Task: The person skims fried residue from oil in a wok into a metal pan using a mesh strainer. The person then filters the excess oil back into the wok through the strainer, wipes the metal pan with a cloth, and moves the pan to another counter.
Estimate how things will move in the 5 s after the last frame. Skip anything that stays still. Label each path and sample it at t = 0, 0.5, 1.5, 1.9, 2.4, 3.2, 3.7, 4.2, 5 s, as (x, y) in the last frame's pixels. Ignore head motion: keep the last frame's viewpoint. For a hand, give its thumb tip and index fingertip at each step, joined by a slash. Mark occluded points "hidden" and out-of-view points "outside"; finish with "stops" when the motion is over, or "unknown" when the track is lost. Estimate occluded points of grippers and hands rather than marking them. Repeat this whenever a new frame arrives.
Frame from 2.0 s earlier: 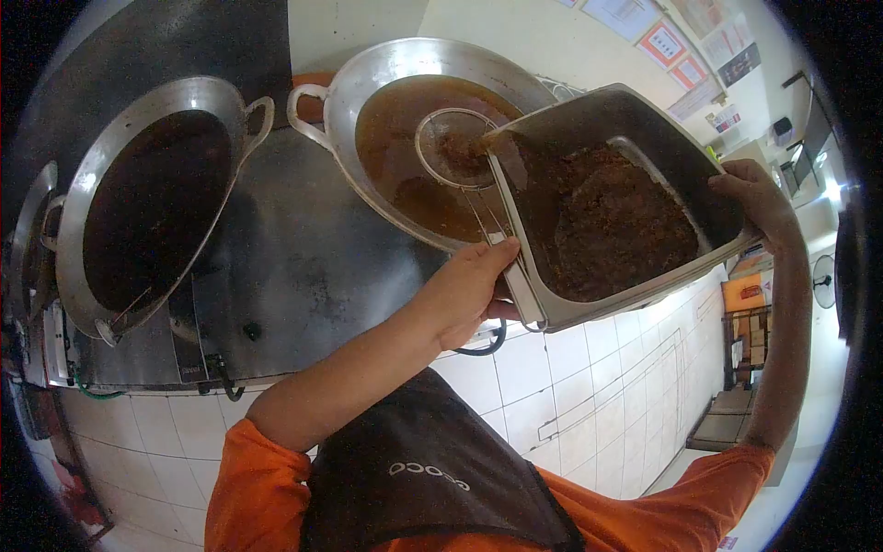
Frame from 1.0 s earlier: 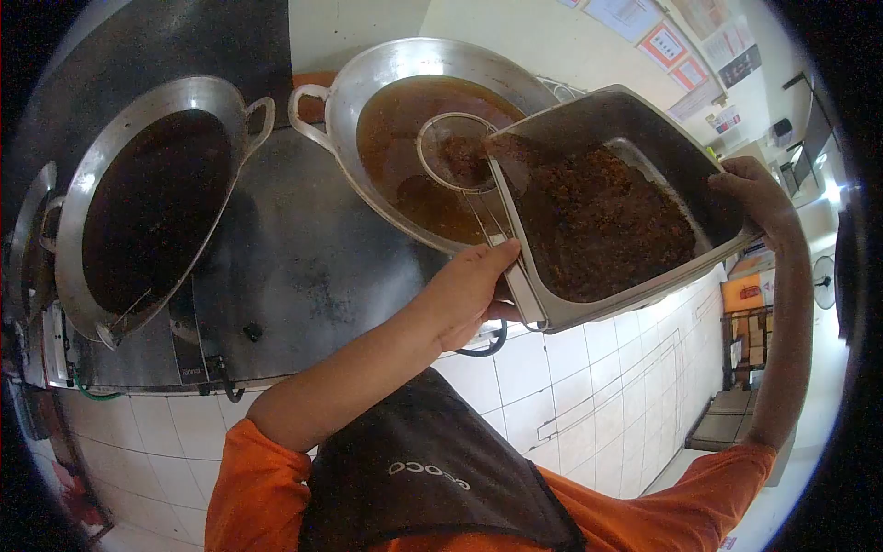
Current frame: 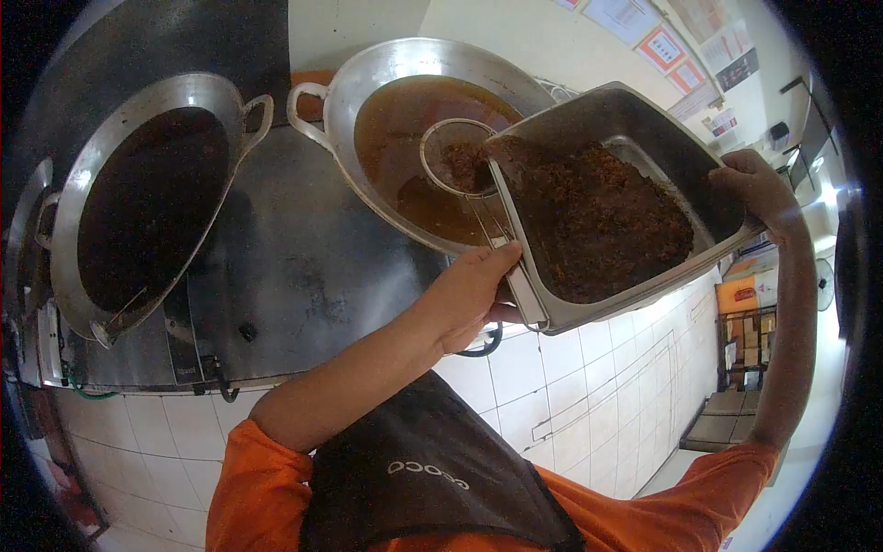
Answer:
right hand: (715, 171)/(714, 176) (718, 175)/(716, 175) (714, 173)/(713, 176) (715, 173)/(718, 165) (717, 172)/(719, 166) (720, 168)/(718, 173) (726, 174)/(725, 171) (729, 183)/(726, 180) (727, 187)/(723, 192)

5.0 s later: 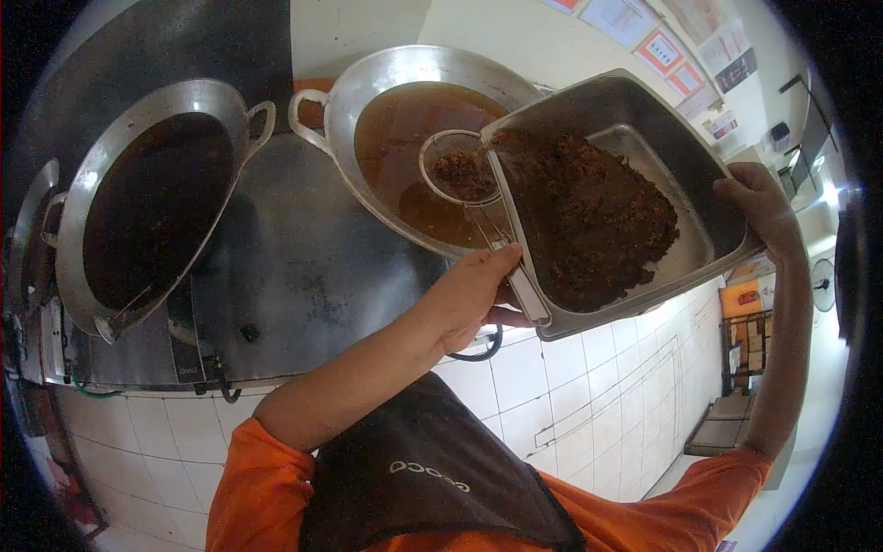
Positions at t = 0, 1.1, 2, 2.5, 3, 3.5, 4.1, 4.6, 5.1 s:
rectangular metal pan: (615, 201) (600, 201) (585, 197) (590, 194) (605, 197) (642, 218) (599, 178) (503, 207) (342, 399)
small mesh strainer: (461, 168) (452, 136) (492, 113) (499, 127) (512, 122) (527, 105) (670, 115) (647, 216) (295, 455)
left hand: (519, 246)/(540, 265) (501, 210)/(526, 236) (514, 163)/(524, 180) (504, 163)/(517, 175) (509, 148)/(512, 164) (495, 108)/(498, 123) (657, 67)/(672, 96) (544, 273)/(540, 352) (273, 543)/outside
right hand: (720, 182)/(717, 187) (701, 219)/(684, 209) (654, 285)/(650, 260) (657, 295)/(655, 262) (659, 296)/(661, 270) (681, 312)/(680, 290) (656, 242)/(654, 226) (620, 286)/(616, 255) (434, 480)/(424, 452)

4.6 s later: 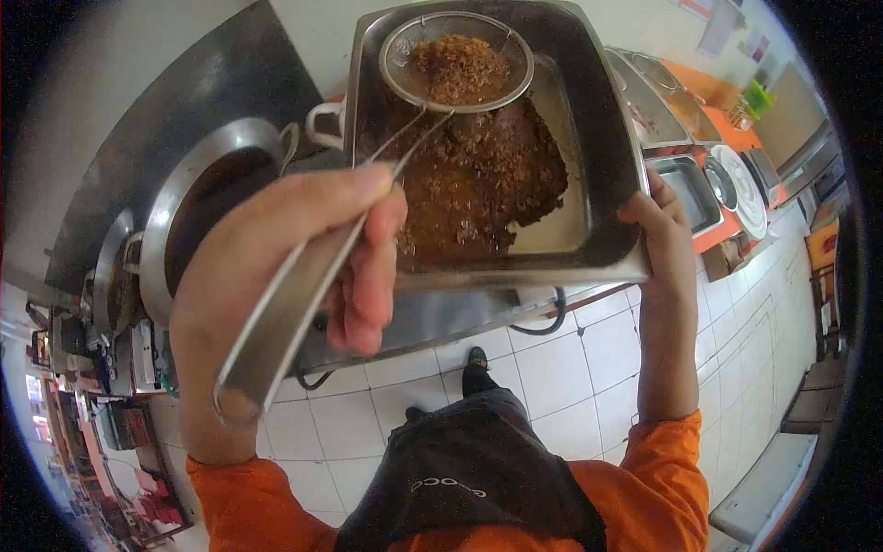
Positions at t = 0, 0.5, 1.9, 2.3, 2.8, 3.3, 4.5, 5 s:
rectangular metal pan: (494, 152) (371, 365) (383, 287) stops
small mesh strainer: (455, 63) (284, 378) (366, 278) (396, 247) (373, 277) (359, 262) (393, 261) (387, 244)
left hand: (355, 153)/(369, 222) (270, 472)/(285, 492) (395, 365)/(414, 362) (325, 409)/(340, 400) (301, 438)/(315, 428) (297, 439)/(310, 428) (339, 409)/(351, 397) (344, 388)/(340, 378)
right hand: (625, 199)/(612, 165) (450, 439)/(441, 408) (391, 389)/(384, 390) (422, 365)/(426, 342) (418, 353)/(413, 322) (430, 357)/(418, 324) (466, 347)/(463, 316) (446, 356)/(447, 327)

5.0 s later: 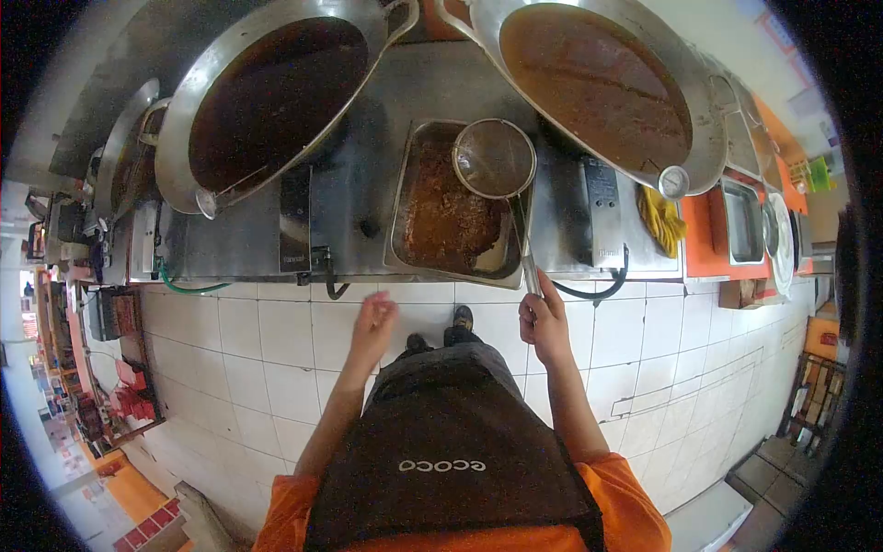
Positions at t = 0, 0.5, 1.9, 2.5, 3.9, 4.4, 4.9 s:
rectangular metal pan: (458, 204) (461, 203) (174, 368) (106, 308) (110, 259) stops
small mesh strainer: (494, 159) (482, 159) (122, 354) (82, 294) (94, 183) stops
left hand: (394, 308)/(388, 296) (402, 237)/(389, 234) (168, 411)/(171, 414) (101, 334)/(104, 338) (100, 283)/(104, 287) stops
right hand: (531, 300)/(534, 268) (534, 277)/(525, 277) (185, 390)/(190, 393) (112, 309)/(117, 308) (108, 203)/(112, 201) (106, 199)/(104, 191) (86, 255)/(86, 245)

